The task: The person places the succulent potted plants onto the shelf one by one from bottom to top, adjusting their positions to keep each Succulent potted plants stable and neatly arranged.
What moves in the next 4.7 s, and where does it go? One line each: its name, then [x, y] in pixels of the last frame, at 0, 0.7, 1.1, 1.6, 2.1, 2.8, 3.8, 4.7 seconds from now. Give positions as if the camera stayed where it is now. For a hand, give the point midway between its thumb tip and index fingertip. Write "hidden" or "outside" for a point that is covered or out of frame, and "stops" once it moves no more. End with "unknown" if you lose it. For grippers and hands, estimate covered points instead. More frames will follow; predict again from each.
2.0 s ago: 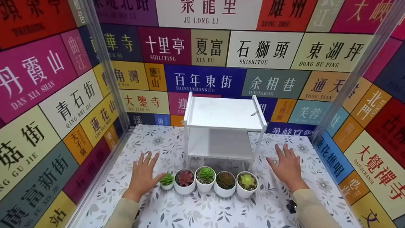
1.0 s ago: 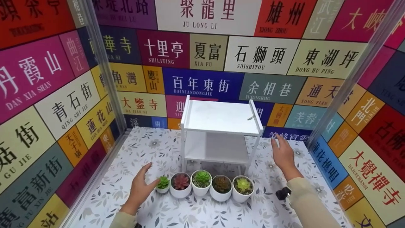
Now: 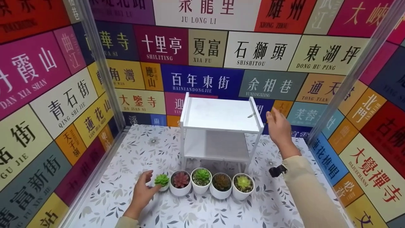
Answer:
left hand: [161, 174] [165, 177] [167, 178] [167, 178] [167, 177] [167, 177] [168, 180] [167, 177]
right hand: [274, 107] [263, 103] unknown

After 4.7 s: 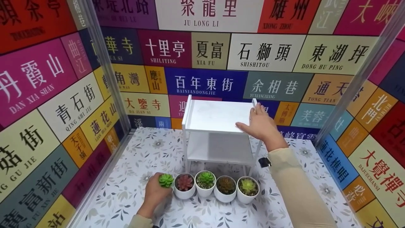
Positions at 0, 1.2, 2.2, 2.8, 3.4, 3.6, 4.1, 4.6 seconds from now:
small green succulent in white pot: [166, 181] [180, 177] [188, 168] [189, 165] [191, 161] stops
left hand: [172, 179] [185, 176] [192, 167] [194, 163] [196, 159] stops

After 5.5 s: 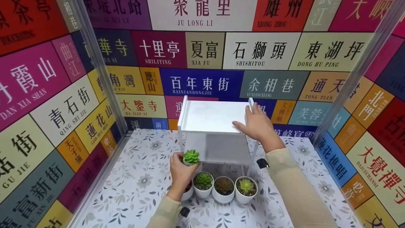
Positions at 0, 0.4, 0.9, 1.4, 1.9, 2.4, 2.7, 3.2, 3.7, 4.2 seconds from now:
left hand: [196, 156] [196, 156] [196, 156] [194, 155] [193, 154] [191, 153] [191, 154] [192, 161] [190, 168] [188, 175]

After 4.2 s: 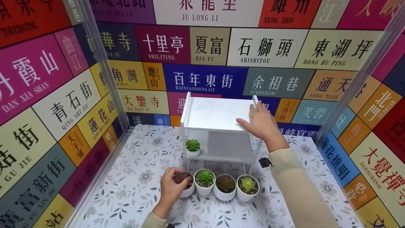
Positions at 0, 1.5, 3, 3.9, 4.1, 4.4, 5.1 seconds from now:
left hand: [190, 172] [185, 175] [186, 175] [187, 177] stops

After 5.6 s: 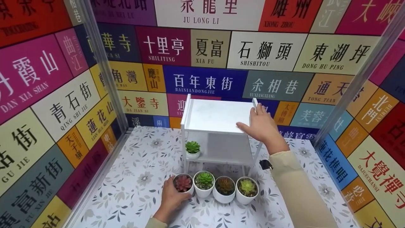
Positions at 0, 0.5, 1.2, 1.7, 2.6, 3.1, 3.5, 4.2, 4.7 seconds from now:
red succulent in white pot: [183, 185] [182, 184] [181, 183] [181, 180] [182, 178] [183, 177] [184, 176] [188, 175] [196, 172]
left hand: [187, 183] [187, 182] [186, 180] [185, 177] [187, 175] [188, 173] [188, 173] [193, 173] [201, 170]

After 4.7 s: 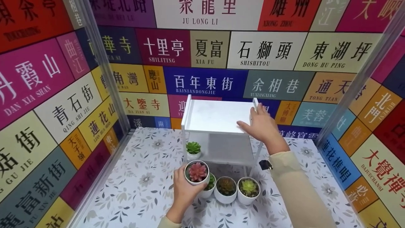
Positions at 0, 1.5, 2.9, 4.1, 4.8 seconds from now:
red succulent in white pot: [197, 173] [209, 167] [216, 162] [213, 157] [212, 157]
left hand: [202, 170] [213, 164] [219, 159] [215, 155] [214, 156]

